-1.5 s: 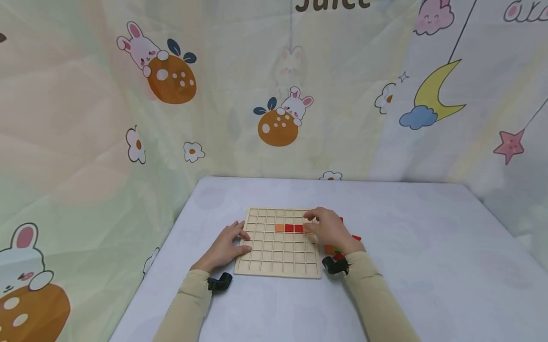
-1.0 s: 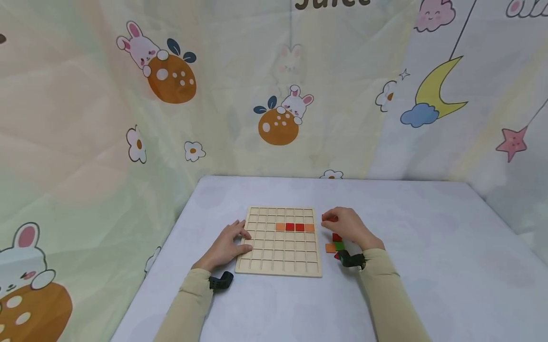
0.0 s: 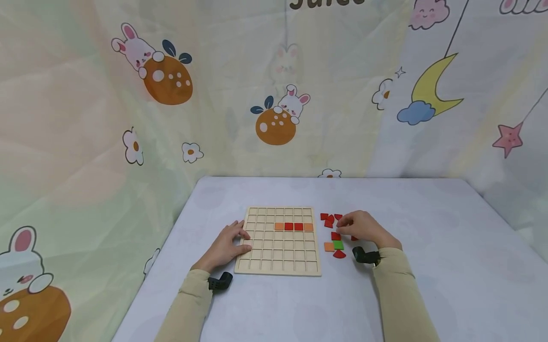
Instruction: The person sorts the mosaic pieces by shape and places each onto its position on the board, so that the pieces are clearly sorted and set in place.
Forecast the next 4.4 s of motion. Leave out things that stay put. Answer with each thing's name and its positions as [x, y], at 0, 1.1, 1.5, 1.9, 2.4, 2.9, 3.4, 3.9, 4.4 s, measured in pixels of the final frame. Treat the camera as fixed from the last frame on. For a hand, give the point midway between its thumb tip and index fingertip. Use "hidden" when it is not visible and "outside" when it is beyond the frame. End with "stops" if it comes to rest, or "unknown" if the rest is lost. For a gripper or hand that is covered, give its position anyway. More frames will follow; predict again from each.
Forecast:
red square tile: [336, 237] [335, 235] [335, 235] [336, 233] [336, 232] [333, 229] [322, 225] [309, 225] [301, 229]
right hand: [340, 231] [338, 236] [338, 236] [338, 235] [339, 235] [335, 232] [325, 228] [311, 228] [303, 231]

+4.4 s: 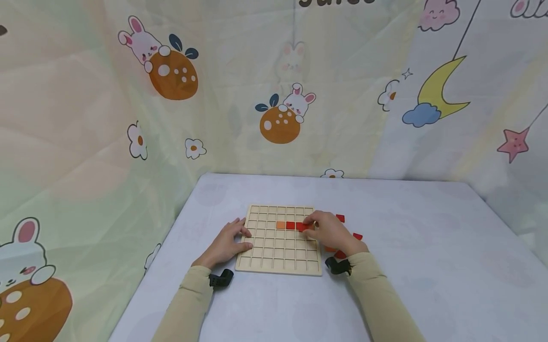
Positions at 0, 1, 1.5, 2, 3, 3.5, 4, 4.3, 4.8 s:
red square tile: [303, 228] [292, 226] [284, 223] [279, 224] [272, 222] stops
right hand: [305, 230] [293, 230] [286, 225] [280, 226] [272, 224] [272, 226] [272, 226] [278, 224] [292, 219]

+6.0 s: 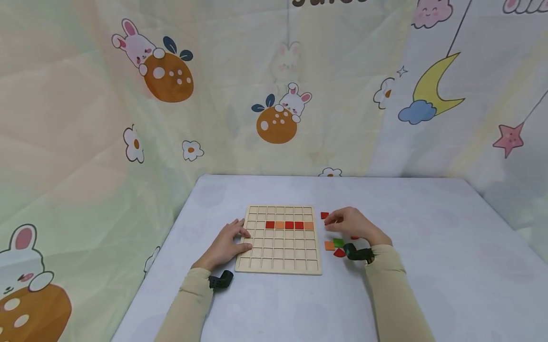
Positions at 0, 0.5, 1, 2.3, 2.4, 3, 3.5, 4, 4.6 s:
green square tile: [338, 243] [338, 243] [338, 242] [329, 229] [327, 229] [309, 226] [300, 225] [292, 228] [277, 227]
right hand: [328, 228] [341, 240] [343, 244] [333, 233] [330, 231] [312, 228] [303, 228] [293, 232] [278, 230]

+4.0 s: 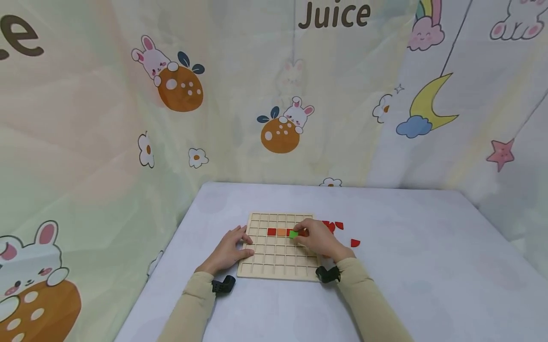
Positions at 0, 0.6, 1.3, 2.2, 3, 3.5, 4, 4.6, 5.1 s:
green square tile: [294, 234] [280, 232] [272, 230] [264, 229] stops
right hand: [295, 238] [280, 235] [273, 232] [264, 232] [264, 233] [264, 233] [266, 230] [287, 232] [302, 230]

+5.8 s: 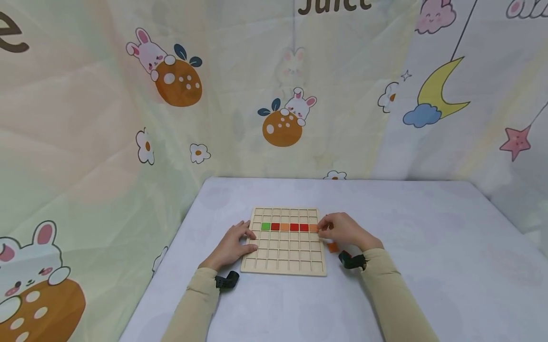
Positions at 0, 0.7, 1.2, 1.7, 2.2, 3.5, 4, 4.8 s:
orange square tile: [332, 247] [332, 247] [332, 248] [330, 245] [327, 238] [299, 227] [288, 224] [272, 222]
right hand: [322, 234] [331, 247] [335, 250] [335, 248] [331, 242] [300, 230] [289, 224] [272, 223]

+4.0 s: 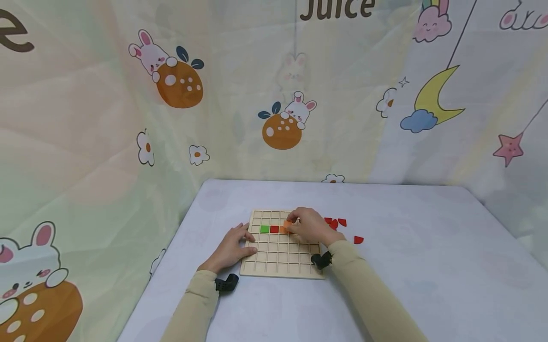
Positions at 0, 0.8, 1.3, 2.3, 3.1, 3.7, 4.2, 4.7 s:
orange square tile: [288, 226] [272, 224] [263, 223] [255, 228] stops
right hand: [288, 227] [271, 225] [263, 224] [256, 229] [257, 227] [274, 224] [290, 224] [314, 221]

